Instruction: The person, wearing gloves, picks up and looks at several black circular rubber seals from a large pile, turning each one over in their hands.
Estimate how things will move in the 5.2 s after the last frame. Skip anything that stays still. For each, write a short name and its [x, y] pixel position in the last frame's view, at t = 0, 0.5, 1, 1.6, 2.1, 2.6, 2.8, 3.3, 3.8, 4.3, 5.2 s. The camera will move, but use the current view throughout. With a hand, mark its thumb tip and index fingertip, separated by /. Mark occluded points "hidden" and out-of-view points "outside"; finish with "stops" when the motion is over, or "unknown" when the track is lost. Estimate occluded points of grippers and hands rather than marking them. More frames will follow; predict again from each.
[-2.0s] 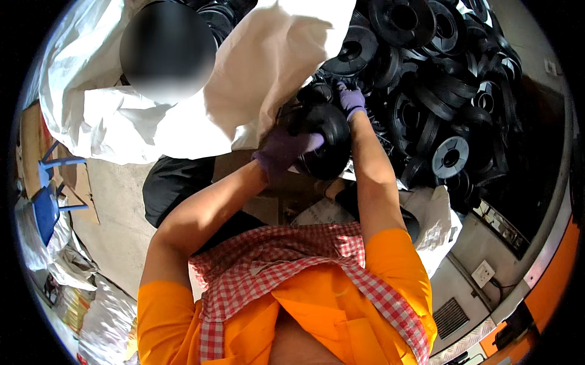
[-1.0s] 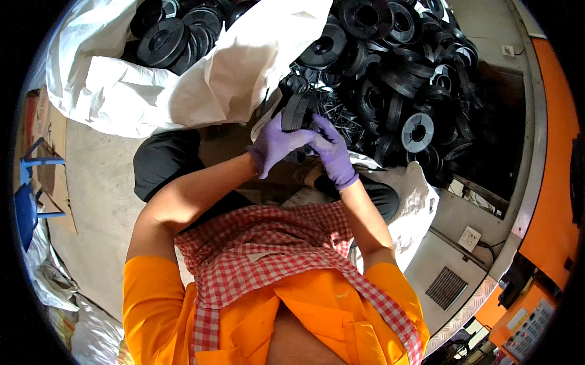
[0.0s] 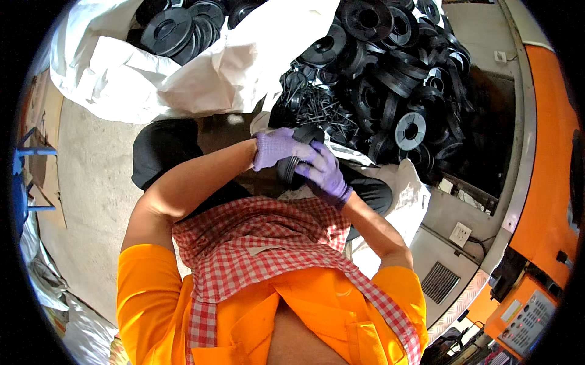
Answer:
black ribbed plastic spool: [300, 153] [307, 142] [313, 135] [312, 133] [293, 153] [295, 134] [293, 148] [315, 123] [311, 119] [312, 115] [299, 136]
left hand: [293, 159]/[298, 148] [313, 155]/[316, 136] [312, 155]/[310, 126] [313, 153]/[311, 117] [302, 145]/[309, 140] [303, 147]/[312, 126] [304, 149]/[315, 139] [311, 152]/[313, 108] [315, 146]/[317, 116] [314, 144]/[316, 113] [312, 141]/[315, 126]
right hand: [303, 174]/[300, 160] [307, 164]/[317, 134] [310, 142]/[311, 131] [300, 153]/[310, 132] [300, 166]/[294, 157] [297, 148]/[300, 133] [294, 158]/[302, 133] [307, 140]/[318, 118] [307, 136]/[323, 121] [307, 141]/[326, 116] [296, 160]/[308, 129]

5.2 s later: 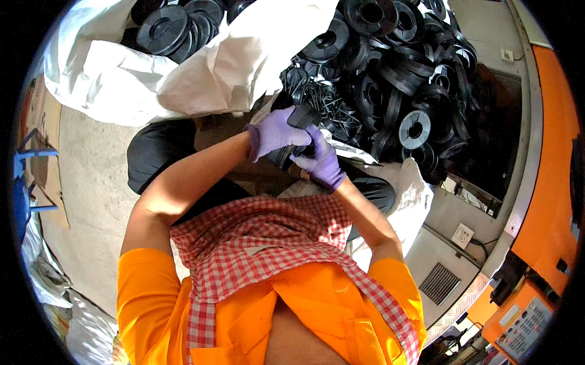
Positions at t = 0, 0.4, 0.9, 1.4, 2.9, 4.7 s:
black ribbed plastic spool: [294, 134] [293, 134] [304, 117] [308, 120] hidden hidden
black ribbed plastic spool: [371, 97] [371, 97] [371, 97] [371, 97] [368, 93] [300, 145]
left hand: [307, 141]/[311, 124] [308, 148]/[313, 131] [314, 144]/[311, 109] [308, 147]/[313, 121] [301, 64]/[297, 35] [291, 155]/[300, 143]
right hand: [293, 159]/[304, 126] [297, 152]/[309, 126] [300, 143]/[314, 115] [303, 147]/[313, 123] [353, 104]/[375, 87] [322, 135]/[326, 127]

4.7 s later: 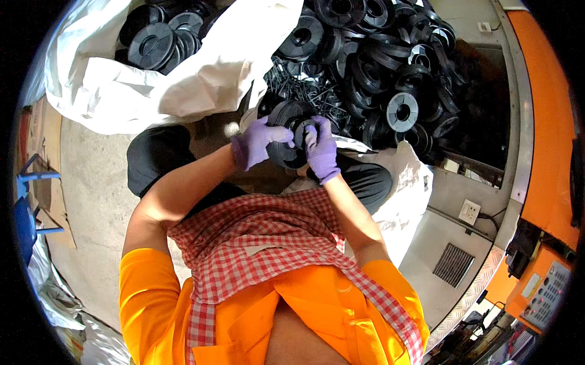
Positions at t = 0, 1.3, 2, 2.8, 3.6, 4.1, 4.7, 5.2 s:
black ribbed plastic spool: [290, 134] [283, 140] [293, 117] [292, 115] hidden hidden hidden hidden
black ribbed plastic spool: [369, 75] [369, 75] [369, 75] [369, 75] [369, 78] [290, 44] [285, 49] [279, 85]
left hand: [284, 146]/[291, 134] [299, 142]/[303, 131] [303, 136]/[299, 113] [303, 136]/[303, 114] [270, 58]/[263, 41] [300, 86]/[281, 58] [289, 80]/[274, 58] [285, 107]/[275, 78]
right hand: [312, 127]/[315, 119] [295, 153]/[292, 135] [303, 119]/[309, 110] [295, 135]/[304, 119] [355, 93]/[363, 89] [289, 104]/[293, 99] [301, 124]/[301, 125] [308, 150]/[307, 147]

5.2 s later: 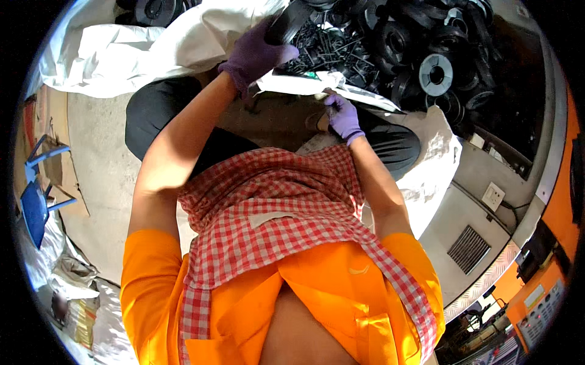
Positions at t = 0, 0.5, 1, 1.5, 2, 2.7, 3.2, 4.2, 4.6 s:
black ribbed plastic spool: [288, 26] outside outside outside [312, 122] [302, 111] [329, 72] [304, 17] [309, 34]
left hand: [299, 52]/[287, 22] [301, 18]/[301, 3] [313, 26]/outside [305, 44]/[287, 12] [308, 106]/[317, 94] [297, 101]/[307, 83] [319, 101]/[321, 66] [305, 45]/[301, 35] [311, 56]/[309, 43]
right hand: [328, 103]/[326, 99] [249, 118]/[247, 106] [228, 100]/[235, 90] [254, 112]/[261, 98] [303, 128]/[305, 102] [301, 108]/[302, 89] [324, 78]/[323, 67] [338, 77]/[343, 77] [329, 62]/[334, 61]

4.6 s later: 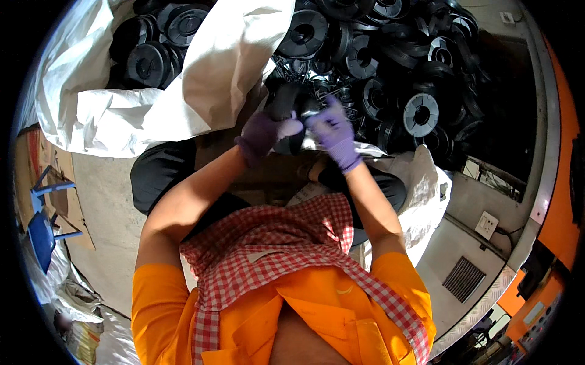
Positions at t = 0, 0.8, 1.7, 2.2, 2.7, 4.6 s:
black ribbed plastic spool: [286, 111] [298, 117] [310, 112] hidden hidden hidden
black ribbed plastic spool: [375, 98] [375, 98] [375, 98] [344, 96] [271, 82] [295, 133]
left hand: [294, 122]/[293, 106] [304, 148]/[308, 124] [300, 144]/[289, 98] [296, 109]/[290, 95] [289, 102]/[269, 77] [300, 156]/[306, 136]
right hand: [314, 122]/[319, 121] [305, 127]/[316, 119] [313, 115]/[309, 116] [324, 117]/[344, 100] [302, 112]/[306, 111] [298, 154]/[299, 134]

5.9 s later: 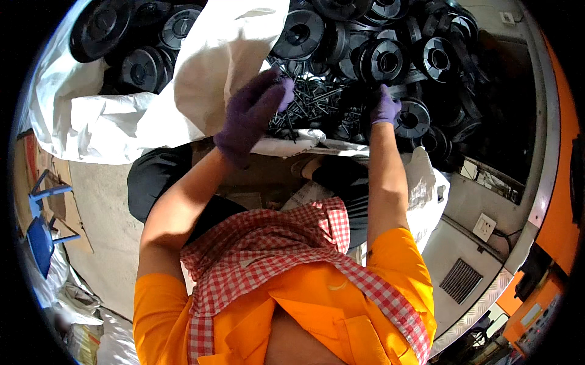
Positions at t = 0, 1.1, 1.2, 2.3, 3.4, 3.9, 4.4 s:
black ribbed plastic spool: [375, 99] [283, 98] [291, 105] [282, 157] [283, 144] [293, 138] [296, 126]
small black plastic hub ring: hidden [344, 95] [311, 100] hidden hidden [302, 146] hidden
left hand: [280, 92]/[277, 73] [288, 126]/[285, 107] [288, 130]/[290, 107] [277, 162]/[286, 147] [293, 155]/[296, 129] [289, 157]/[298, 134] [293, 157]/[296, 127]
right hand: [381, 84]/[397, 94] [354, 94]/[360, 86] [329, 96]/[325, 84] [293, 163]/[283, 147] [282, 158]/[294, 131] [292, 162]/[305, 127] [292, 138]/[310, 120]

